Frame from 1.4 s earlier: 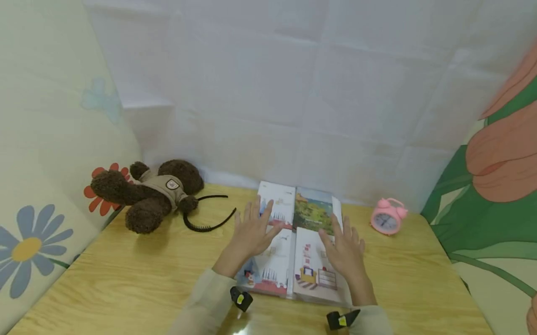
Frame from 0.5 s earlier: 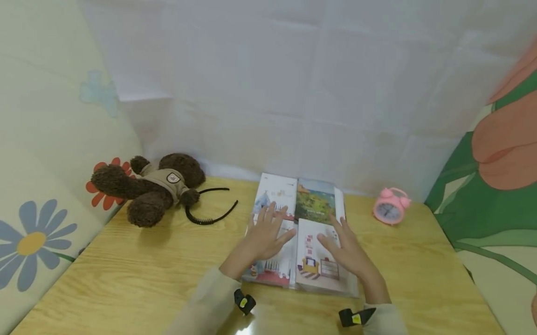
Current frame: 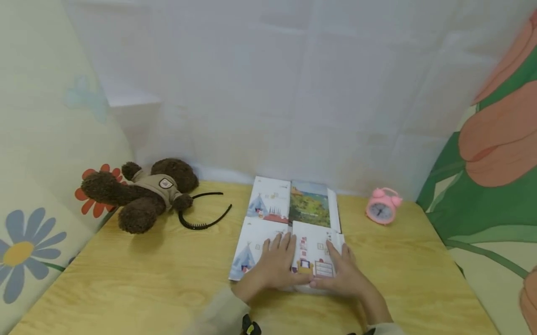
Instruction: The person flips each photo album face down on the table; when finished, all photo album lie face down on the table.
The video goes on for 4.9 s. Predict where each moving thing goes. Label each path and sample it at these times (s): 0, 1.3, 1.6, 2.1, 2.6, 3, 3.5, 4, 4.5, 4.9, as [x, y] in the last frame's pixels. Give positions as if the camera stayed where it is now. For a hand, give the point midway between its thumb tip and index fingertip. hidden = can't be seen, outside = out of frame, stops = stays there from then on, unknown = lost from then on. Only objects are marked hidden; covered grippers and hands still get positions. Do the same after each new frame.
white photo album with bedroom illustration: [319, 255] [324, 281] [323, 281] [324, 280] [328, 279] [330, 278] [329, 275] [332, 276] stops
left hand: [286, 250] [290, 288] [288, 288] [292, 288] [293, 286] [292, 287] [293, 277] [295, 288] [296, 293] [299, 292]
right hand: [300, 258] [312, 293] [312, 293] [315, 295] [316, 295] [318, 294] [320, 290] [323, 293] [326, 293] [321, 292]

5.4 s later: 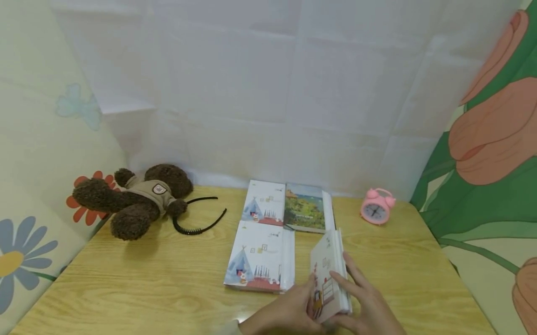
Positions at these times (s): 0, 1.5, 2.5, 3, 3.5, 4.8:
white photo album with bedroom illustration: [329, 277] [319, 280] [325, 280] [339, 298] [330, 297] [335, 298]
left hand: [303, 296] [317, 252] [292, 260] [302, 301] [292, 297] [236, 256]
right hand: [310, 292] [290, 292] [318, 299] unknown

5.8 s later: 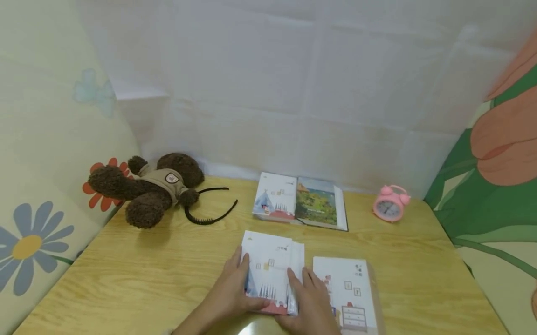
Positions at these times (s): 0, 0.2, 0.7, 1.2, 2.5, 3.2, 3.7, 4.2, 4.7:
white photo album with blue tent illustration: [273, 273] [271, 271] [270, 272] [269, 271] stops
left hand: [242, 274] [242, 274] [239, 274] [239, 274] [234, 263] [225, 251] [223, 248] [226, 247] [231, 262]

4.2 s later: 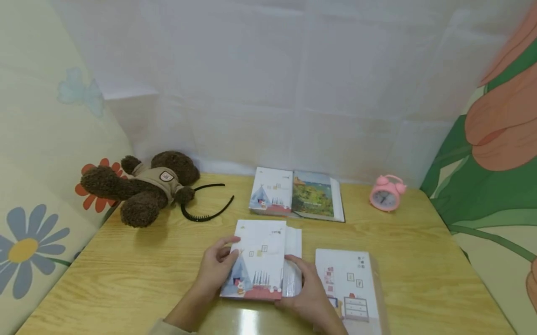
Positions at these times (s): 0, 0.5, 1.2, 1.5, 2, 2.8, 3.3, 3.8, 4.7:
white photo album with blue tent illustration: [261, 261] [265, 263] [276, 258] [280, 256] [277, 255] [270, 256] [264, 257] [274, 272] [270, 284]
left hand: [223, 243] [229, 258] [241, 272] [251, 274] [255, 267] [250, 267] [240, 254] [235, 271] [235, 269]
right hand: [263, 275] [266, 279] [268, 272] [271, 265] [262, 266] [250, 275] [250, 274] [266, 289] [271, 293]

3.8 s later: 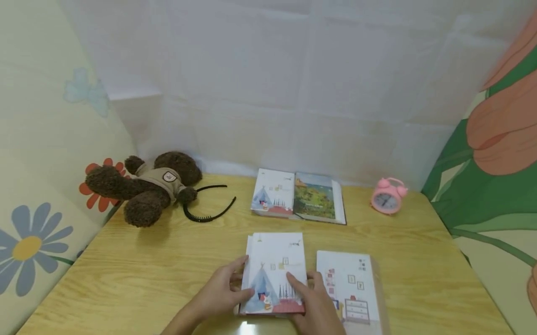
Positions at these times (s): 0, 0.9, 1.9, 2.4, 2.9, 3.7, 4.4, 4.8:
white photo album with blue tent illustration: [275, 273] [271, 284] [276, 287] stops
photo album with green landscape painting: [319, 198] [319, 198] [318, 198] [324, 214] [325, 220] [326, 220] [332, 216] [332, 211]
left hand: [237, 271] [237, 270] [287, 211] [288, 230] [288, 237] [287, 238] [297, 239] [303, 236]
right hand: [267, 290] [272, 294] [310, 214] [318, 230] [324, 234] [325, 233] [331, 223] [324, 216]

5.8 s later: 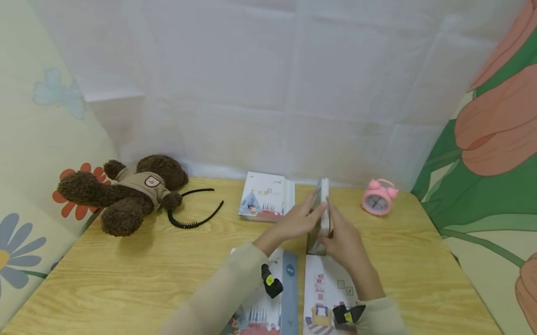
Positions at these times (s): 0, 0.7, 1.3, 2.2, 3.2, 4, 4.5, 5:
photo album with green landscape painting: [321, 216] [320, 213] [323, 217] [330, 229] stops
white photo album with blue tent illustration: [266, 196] [266, 196] [266, 196] [266, 196] [268, 197] [267, 210] [266, 215] [266, 215]
left hand: [305, 195] [310, 199] [291, 213] [294, 240] [237, 203] [233, 216] [232, 221] unknown
right hand: [307, 217] [295, 225] [311, 228] [320, 235] [263, 211] [259, 229] stops

